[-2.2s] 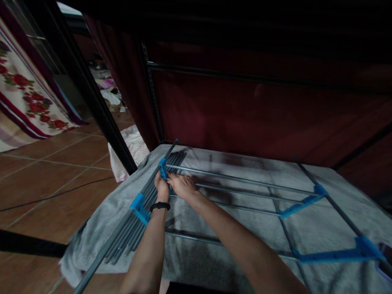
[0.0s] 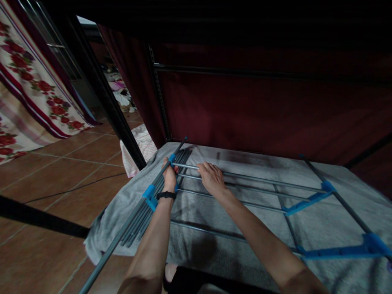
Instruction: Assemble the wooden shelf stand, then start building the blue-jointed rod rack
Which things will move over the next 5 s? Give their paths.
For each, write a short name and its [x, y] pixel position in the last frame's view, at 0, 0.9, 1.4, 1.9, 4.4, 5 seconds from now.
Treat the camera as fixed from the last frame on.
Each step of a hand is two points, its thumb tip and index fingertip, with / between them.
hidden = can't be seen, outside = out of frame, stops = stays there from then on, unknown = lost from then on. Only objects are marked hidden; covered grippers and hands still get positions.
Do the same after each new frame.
grey metal rod: [239, 185] [239, 185] [239, 185] [241, 186] [258, 185] [258, 185]
right hand: [198, 171]/[197, 170] [199, 171]/[199, 171] [197, 170]/[198, 171] [207, 185]/[204, 177] [212, 173]/[213, 172] [218, 169]/[216, 168]

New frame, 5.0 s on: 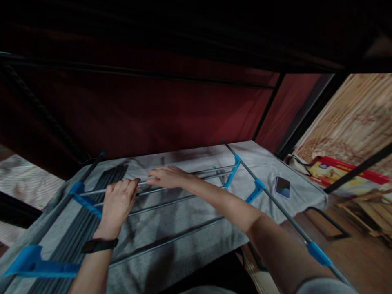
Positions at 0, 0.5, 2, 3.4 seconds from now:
right hand: [147, 181]/[148, 180] [244, 142]/[238, 147] [234, 153]/[230, 158] [231, 156]/[230, 158]

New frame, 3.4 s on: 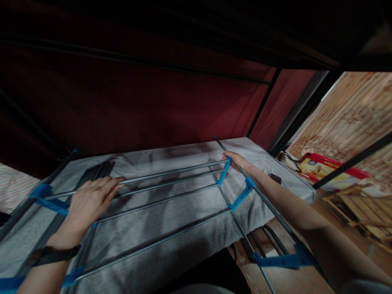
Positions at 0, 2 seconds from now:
metal rod rack with blue joints: [168, 191] [156, 201]
left hand: [121, 188]/[123, 180] [126, 187]/[120, 189]

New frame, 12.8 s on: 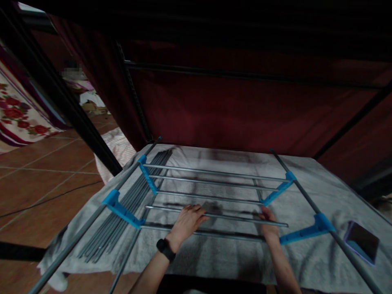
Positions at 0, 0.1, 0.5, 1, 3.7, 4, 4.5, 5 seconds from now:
grey metal rod: [216, 216] [212, 213] [198, 207] [201, 204] [208, 193] [209, 195] [208, 190] [210, 191]
left hand: [207, 218]/[205, 217] [204, 215]/[203, 214] [195, 210]/[196, 207] [190, 207]/[192, 205] [192, 193]/[190, 191] [185, 195]/[190, 194] [174, 195]/[177, 185] [142, 179]/[155, 180]
right hand: [261, 214]/[261, 210] [258, 214]/[258, 211] [253, 211]/[252, 209] [260, 200]/[261, 205] [266, 204]/[271, 196] [246, 211]/[248, 199] [233, 199]/[222, 191] [233, 199]/[223, 192]

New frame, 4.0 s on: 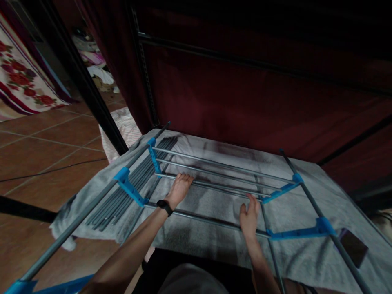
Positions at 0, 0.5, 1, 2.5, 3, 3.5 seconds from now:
left hand: [188, 182]/[193, 182] [177, 181]/[181, 172] [147, 162]/[160, 165] [149, 161]/[156, 168] unknown
right hand: [245, 205]/[248, 194] [233, 192]/[224, 184] [233, 192]/[225, 184] [159, 174]/[160, 166] [161, 173]/[159, 170] [160, 173]/[159, 172]

